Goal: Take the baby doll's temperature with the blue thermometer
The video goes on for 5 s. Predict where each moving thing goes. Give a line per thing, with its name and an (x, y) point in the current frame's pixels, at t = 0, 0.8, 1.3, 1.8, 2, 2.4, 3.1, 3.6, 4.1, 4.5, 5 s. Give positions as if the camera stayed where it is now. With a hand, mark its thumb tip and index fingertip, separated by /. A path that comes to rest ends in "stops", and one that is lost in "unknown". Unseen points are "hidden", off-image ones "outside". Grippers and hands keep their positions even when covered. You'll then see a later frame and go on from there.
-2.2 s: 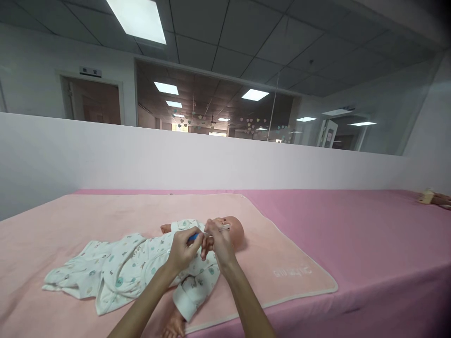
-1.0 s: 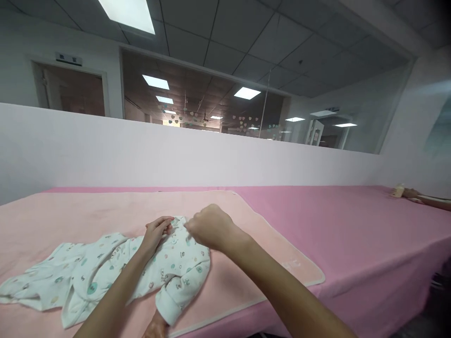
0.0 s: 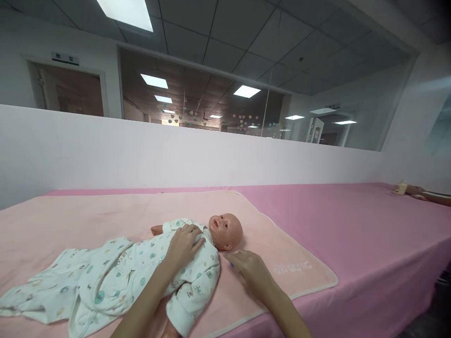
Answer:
baby doll in white patterned onesie: (151, 266) (156, 263) (160, 265) stops
left hand: (204, 238)/(204, 237) (197, 235)/(201, 235) (197, 229)/(203, 229) (198, 235)/(204, 234) (194, 228)/(198, 232) (172, 223)/(177, 226) (184, 244)/(186, 243) (184, 240)/(183, 246) (184, 245)/(186, 242) stops
right hand: (237, 264)/(222, 257) (201, 242)/(194, 231) (201, 241)/(193, 230) (201, 243)/(193, 229) (202, 242)/(192, 229) (194, 243)/(188, 239) (192, 240)/(188, 241) (187, 244)/(186, 242) (189, 242)/(189, 244) stops

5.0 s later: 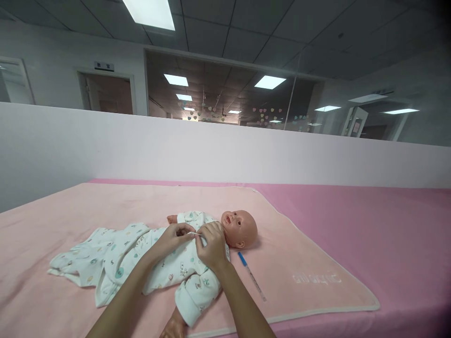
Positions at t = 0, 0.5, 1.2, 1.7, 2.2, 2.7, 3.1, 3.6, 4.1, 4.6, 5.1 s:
blue-capped thermometer: (252, 275) (252, 275) (252, 275) (252, 275) (252, 275) (253, 279) (265, 264) hidden hidden hidden hidden
left hand: (195, 233)/(197, 233) (183, 238)/(179, 245) (176, 246)/(171, 252) (171, 248)/(171, 255) (168, 250)/(168, 255) (208, 223)/(210, 225) (209, 223)/(208, 229) (203, 214)/(206, 219) (195, 202)/(198, 203) (197, 218)/(191, 222) (196, 227)/(190, 223)
right hand: (200, 235)/(198, 238) (202, 233)/(199, 236) (202, 232)/(199, 235) (202, 232)/(199, 235) (202, 234)/(199, 235) (258, 288)/(258, 280) (274, 275)/(267, 271) (211, 221)/(206, 226) (210, 225)/(205, 226) (211, 225)/(204, 227) (219, 232)/(211, 210)

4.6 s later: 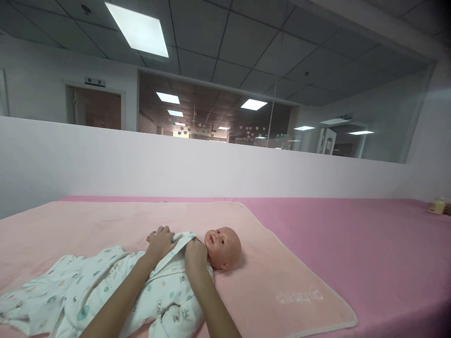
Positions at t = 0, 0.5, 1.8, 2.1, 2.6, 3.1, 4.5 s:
left hand: (180, 237)/(173, 242) (177, 247)/(171, 243) (177, 247)/(173, 239) (177, 246)/(172, 238) (176, 246)/(172, 238) (176, 245)/(172, 237) (170, 239)/(168, 232)
right hand: (194, 245)/(187, 247) (200, 252)/(193, 228) (225, 233)/(218, 232) (226, 232)/(219, 230) (227, 233)/(220, 232) (228, 231)/(221, 233) (235, 228)/(230, 227)

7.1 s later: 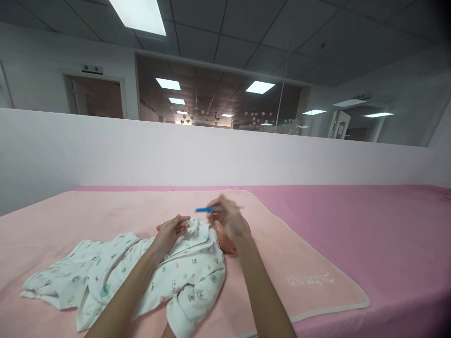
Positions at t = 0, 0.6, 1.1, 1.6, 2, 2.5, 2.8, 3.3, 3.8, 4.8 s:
blue-capped thermometer: (219, 209) (224, 263) (262, 288) (259, 283) stops
left hand: (181, 216)/(190, 220) (198, 232)/(202, 235) (207, 241)/(207, 236) (201, 243)/(205, 237) (203, 240)/(203, 240) (204, 238)/(204, 239) (203, 237)/(206, 238) (202, 240)/(207, 238) (201, 235)/(207, 237) (200, 233)/(204, 232)
right hand: (216, 196)/(205, 212) (213, 260)/(218, 278) (263, 271)/(247, 261) (207, 237)/(195, 230) (210, 242)/(200, 230) (210, 239)/(202, 231) (210, 239)/(203, 239) (210, 238)/(203, 233) (209, 238)/(203, 233) (206, 241)/(201, 234)

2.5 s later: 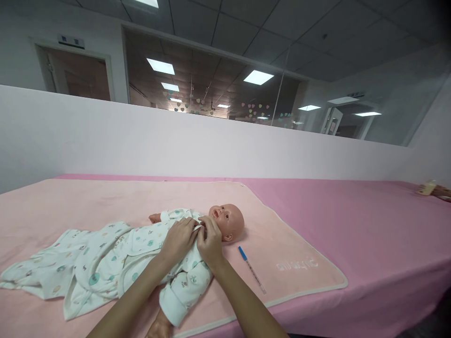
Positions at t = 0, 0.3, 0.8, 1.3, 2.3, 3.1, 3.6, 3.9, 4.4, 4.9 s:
left hand: (199, 228)/(199, 229) (197, 227)/(200, 228) (197, 229)/(201, 228) (196, 225)/(202, 227) (194, 223)/(199, 222) (182, 237)/(184, 231) (180, 237)/(183, 233) stops
right hand: (205, 228)/(197, 221) (205, 228)/(197, 229) (204, 228)/(198, 223) (203, 228)/(198, 223) (201, 231)/(196, 224) (188, 232)/(186, 230) stops

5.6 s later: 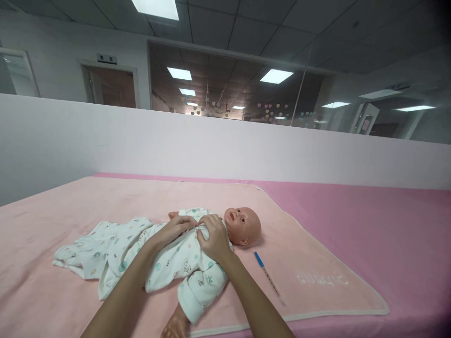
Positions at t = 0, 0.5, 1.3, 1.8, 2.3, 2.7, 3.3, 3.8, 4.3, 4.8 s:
left hand: (196, 224)/(198, 230) (191, 229)/(187, 234) (178, 245)/(178, 244) (178, 246)/(178, 244) (178, 250)/(179, 240) (180, 252)/(176, 239) (179, 250)/(180, 239) (185, 229)/(179, 240) (179, 250)/(181, 244) (180, 248)/(178, 242)
right hand: (202, 231)/(199, 227) (191, 234)/(192, 237) stops

